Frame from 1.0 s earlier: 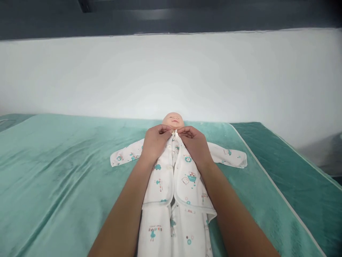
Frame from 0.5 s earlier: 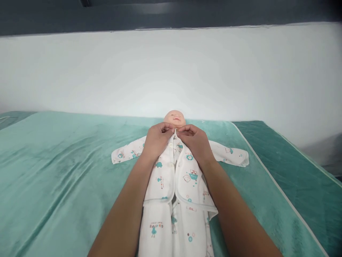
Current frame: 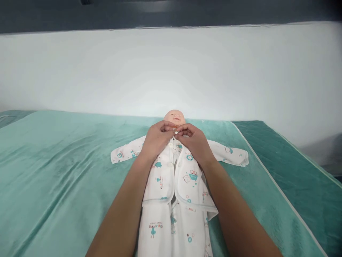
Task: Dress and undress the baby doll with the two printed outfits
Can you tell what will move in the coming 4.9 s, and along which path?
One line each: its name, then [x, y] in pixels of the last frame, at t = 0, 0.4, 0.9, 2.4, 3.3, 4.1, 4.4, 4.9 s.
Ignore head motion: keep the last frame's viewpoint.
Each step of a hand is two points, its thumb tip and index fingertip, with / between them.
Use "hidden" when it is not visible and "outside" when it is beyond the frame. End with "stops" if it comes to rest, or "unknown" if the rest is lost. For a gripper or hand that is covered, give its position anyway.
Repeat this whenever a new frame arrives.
left hand: [175, 132]/[176, 127] [172, 135]/[177, 130] [176, 130]/[177, 133] [168, 133]/[177, 130] [167, 140]/[173, 139] [174, 145]/[171, 148] [175, 146]/[174, 147] [177, 148]/[172, 146]
right hand: [175, 136]/[177, 132] [178, 133]/[178, 133] [183, 134]/[178, 135] [187, 136]/[178, 135] [173, 156]/[174, 145] [175, 147]/[178, 152] [177, 148]/[178, 150] [174, 153]/[174, 148]

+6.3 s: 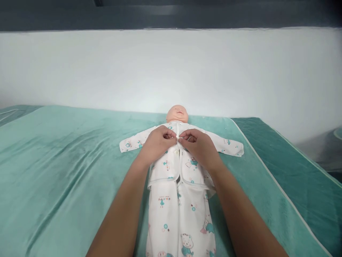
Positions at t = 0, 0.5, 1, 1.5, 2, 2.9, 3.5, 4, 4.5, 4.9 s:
left hand: [176, 140]/[176, 141] [175, 140]/[175, 144] [176, 140]/[176, 137] [177, 140]/[178, 142] [176, 139]/[177, 141] [177, 133]/[175, 134] [179, 151]/[175, 153] [175, 154]/[173, 155] [180, 154]/[175, 154] [178, 152]/[174, 152]
right hand: [181, 141]/[180, 139] [182, 142]/[180, 139] [182, 143]/[180, 140] [182, 142]/[180, 139] [182, 141]/[178, 138] [183, 138]/[188, 150] [180, 159]/[190, 163] [186, 164]/[185, 163] [183, 147]/[191, 158] [178, 145]/[184, 160]

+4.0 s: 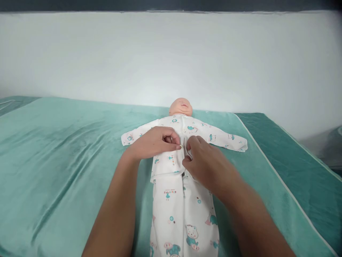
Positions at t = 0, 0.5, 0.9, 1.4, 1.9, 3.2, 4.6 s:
left hand: [180, 147]/[178, 148] [185, 146]/[180, 147] [183, 144]/[179, 145] [184, 145]/[179, 145] [187, 146]/[182, 148] [185, 154]/[185, 152] [180, 121]/[183, 116]
right hand: [190, 157]/[190, 156] [189, 139]/[197, 152] [184, 138]/[189, 153] [187, 136]/[187, 147] [190, 132]/[190, 144] [186, 137]/[186, 142] [188, 124]/[182, 116]

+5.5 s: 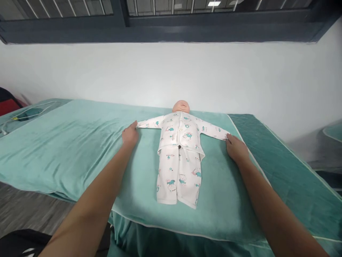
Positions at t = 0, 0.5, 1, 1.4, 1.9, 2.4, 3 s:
right hand: [227, 140]/[225, 135] [215, 141]/[214, 136] [200, 158]/[203, 148] [207, 163]/[207, 153] [195, 206]/[192, 205] [201, 211]/[191, 192] [177, 199]/[171, 197]

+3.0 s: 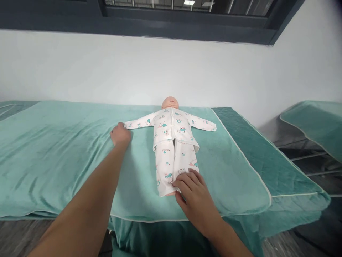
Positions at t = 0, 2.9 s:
white baby shirt with teal print: [172, 125] [171, 118]
white baby pants with teal print: [176, 166] [177, 157]
left hand: [124, 130]/[123, 125] [154, 121]/[155, 118]

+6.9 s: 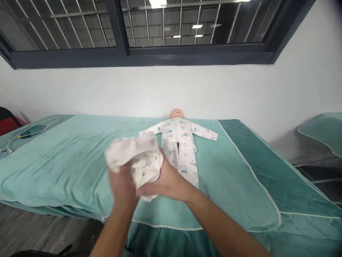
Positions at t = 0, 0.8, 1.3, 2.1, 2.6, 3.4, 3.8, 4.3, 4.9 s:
bundled cream baby outfit: [137, 164] [208, 165] [232, 165] stops
left hand: [125, 158]/[122, 143] [153, 152]/[152, 150] [173, 118]/[175, 116] [175, 118]/[178, 116] [175, 118]/[179, 117] [175, 118]/[179, 118] [174, 122]/[176, 122] [174, 125]/[178, 122] [172, 126]/[178, 125]

